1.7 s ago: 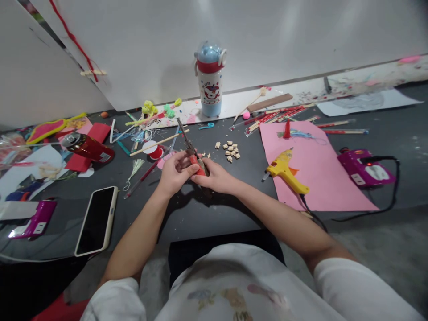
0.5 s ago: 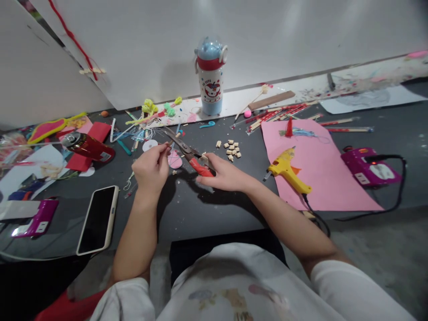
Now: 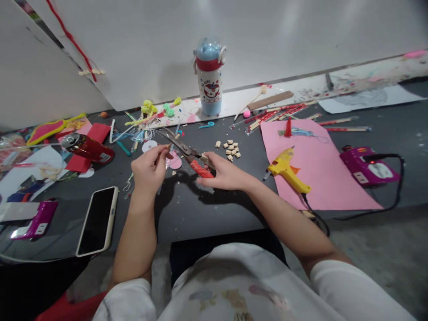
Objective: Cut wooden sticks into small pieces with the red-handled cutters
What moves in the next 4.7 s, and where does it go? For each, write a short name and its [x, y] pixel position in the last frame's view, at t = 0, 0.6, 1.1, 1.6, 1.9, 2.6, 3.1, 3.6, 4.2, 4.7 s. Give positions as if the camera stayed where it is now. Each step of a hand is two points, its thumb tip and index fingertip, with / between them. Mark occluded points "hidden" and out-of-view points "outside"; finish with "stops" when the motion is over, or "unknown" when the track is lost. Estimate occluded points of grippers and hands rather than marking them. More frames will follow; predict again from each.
long thin wooden stick: [158, 155] [160, 146] [157, 144] [156, 143] [157, 143] [159, 150] [159, 151] [157, 153] [155, 157] [161, 146]
left hand: [166, 152]/[169, 146] [174, 156]/[171, 151] [205, 168]/[201, 156] [203, 167]/[200, 157] [187, 158]/[185, 151] [170, 149]/[172, 144] [170, 149]/[173, 144] [163, 154]/[170, 145] [165, 153]/[172, 149] [180, 156]/[177, 157]
right hand: [198, 181]/[201, 165] [195, 175]/[204, 168] [194, 176]/[195, 166] [193, 176]/[195, 167] [191, 175]/[198, 169] [194, 178]/[201, 173] [193, 180]/[200, 173] [194, 184]/[201, 168] [194, 185]/[200, 167] [191, 174]/[200, 169]

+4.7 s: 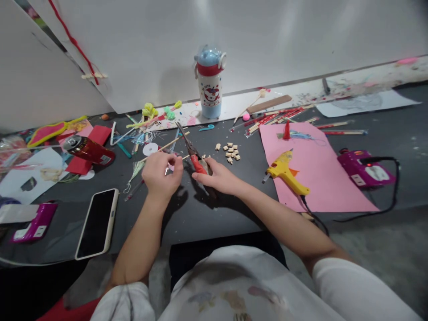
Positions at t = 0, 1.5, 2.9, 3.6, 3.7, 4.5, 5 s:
red-handled cutters: [193, 154] [194, 154] [187, 166] [194, 153] [195, 153] [195, 153] [188, 162]
long thin wooden stick: [163, 148] [160, 147] [157, 158] [160, 144] [160, 144] [160, 143] [156, 151]
left hand: [181, 158]/[178, 159] [203, 165]/[202, 160] [167, 156]/[172, 158] [204, 168]/[203, 159] [206, 170]/[204, 160] [205, 167]/[203, 159] [170, 155]/[169, 147]
right hand: [192, 176]/[201, 171] [194, 181]/[196, 169] [198, 188]/[200, 170] [195, 179]/[194, 169] [195, 179]/[193, 168] [194, 177]/[193, 170] [194, 186]/[199, 170]

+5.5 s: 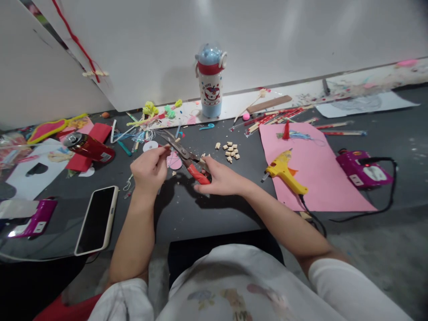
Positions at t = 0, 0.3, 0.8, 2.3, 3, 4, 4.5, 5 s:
red-handled cutters: [188, 163] [188, 164] [190, 158] [193, 153] [192, 159] [191, 160] [190, 162] [193, 153]
long thin wooden stick: [157, 154] [157, 155] [160, 148] [162, 143] [160, 150] [159, 153] [156, 158] [160, 149]
left hand: [166, 155]/[168, 149] [166, 155]/[170, 148] [173, 154]/[171, 144] [179, 155]/[174, 145] [165, 155]/[171, 144] [166, 154]/[172, 147] [166, 154]/[171, 152] [182, 154]/[181, 154]
right hand: [197, 187]/[197, 169] [197, 188]/[197, 168] [194, 182]/[203, 172] [193, 179]/[201, 170] [196, 186]/[202, 167] [195, 184]/[203, 171] [195, 186]/[201, 170] [192, 176]/[202, 171]

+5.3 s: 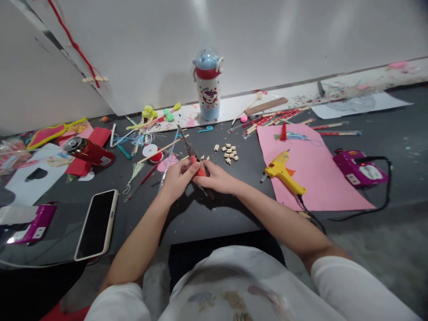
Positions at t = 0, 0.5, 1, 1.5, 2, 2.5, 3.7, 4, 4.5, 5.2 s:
left hand: [199, 164]/[199, 171] [189, 159]/[189, 165] [170, 151]/[172, 146] [170, 149]/[174, 146] [171, 148]/[175, 146] [167, 151]/[172, 150] [196, 163]/[194, 158] [200, 165]/[202, 160] [198, 162]/[200, 160] [168, 156]/[172, 148]

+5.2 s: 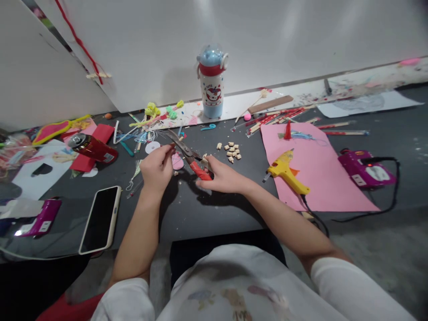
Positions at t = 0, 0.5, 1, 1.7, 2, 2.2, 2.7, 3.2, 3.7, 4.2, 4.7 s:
red-handled cutters: [192, 160] [192, 163] [192, 159] [197, 151] [196, 151] [196, 151] [197, 150] [192, 161] stops
long thin wooden stick: [161, 152] [160, 156] [163, 152] [162, 143] [161, 142] [160, 142] [162, 141] [160, 153] [160, 156] stops
left hand: [171, 153]/[175, 146] [172, 152]/[177, 148] [176, 154]/[177, 144] [206, 163]/[205, 154] [205, 163]/[205, 156] [205, 163]/[205, 156] [194, 160]/[191, 148] [170, 154]/[171, 149] [167, 155]/[169, 148] [169, 155]/[171, 148] [170, 154]/[172, 148]
right hand: [197, 184]/[201, 167] [198, 186]/[201, 166] [196, 181]/[205, 170] [196, 174]/[197, 164] [196, 174]/[197, 164] [196, 173]/[197, 165] [195, 173]/[202, 166] [197, 185]/[200, 163] [199, 187]/[199, 161] [199, 186]/[200, 162] [195, 185]/[203, 171]

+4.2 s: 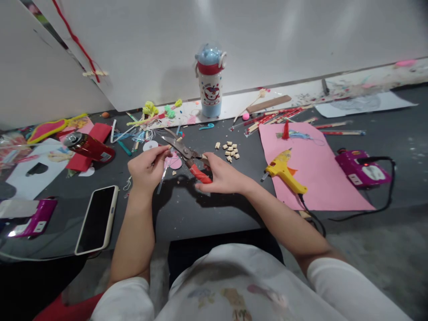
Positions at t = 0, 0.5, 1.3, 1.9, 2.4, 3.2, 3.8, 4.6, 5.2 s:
red-handled cutters: [191, 164] [189, 162] [190, 163] [188, 164] [190, 160] [193, 159] [188, 164] [187, 164] [194, 152]
long thin wooden stick: [156, 158] [157, 155] [155, 159] [154, 159] [158, 158] [158, 160] [155, 158] [156, 158] [160, 149]
left hand: [167, 154]/[168, 147] [168, 153]/[170, 147] [166, 151]/[168, 150] [168, 151]/[168, 150] [172, 151]/[173, 150] [172, 150]/[174, 150] [170, 151]/[174, 156] [171, 152]/[174, 158] [196, 160]/[195, 157]
right hand: [197, 186]/[198, 161] [193, 184]/[201, 170] [198, 184]/[198, 159] [195, 184]/[200, 166] [194, 180]/[206, 175] [197, 181]/[201, 177] [195, 184]/[199, 164] [194, 184]/[203, 170] [192, 173]/[201, 169]

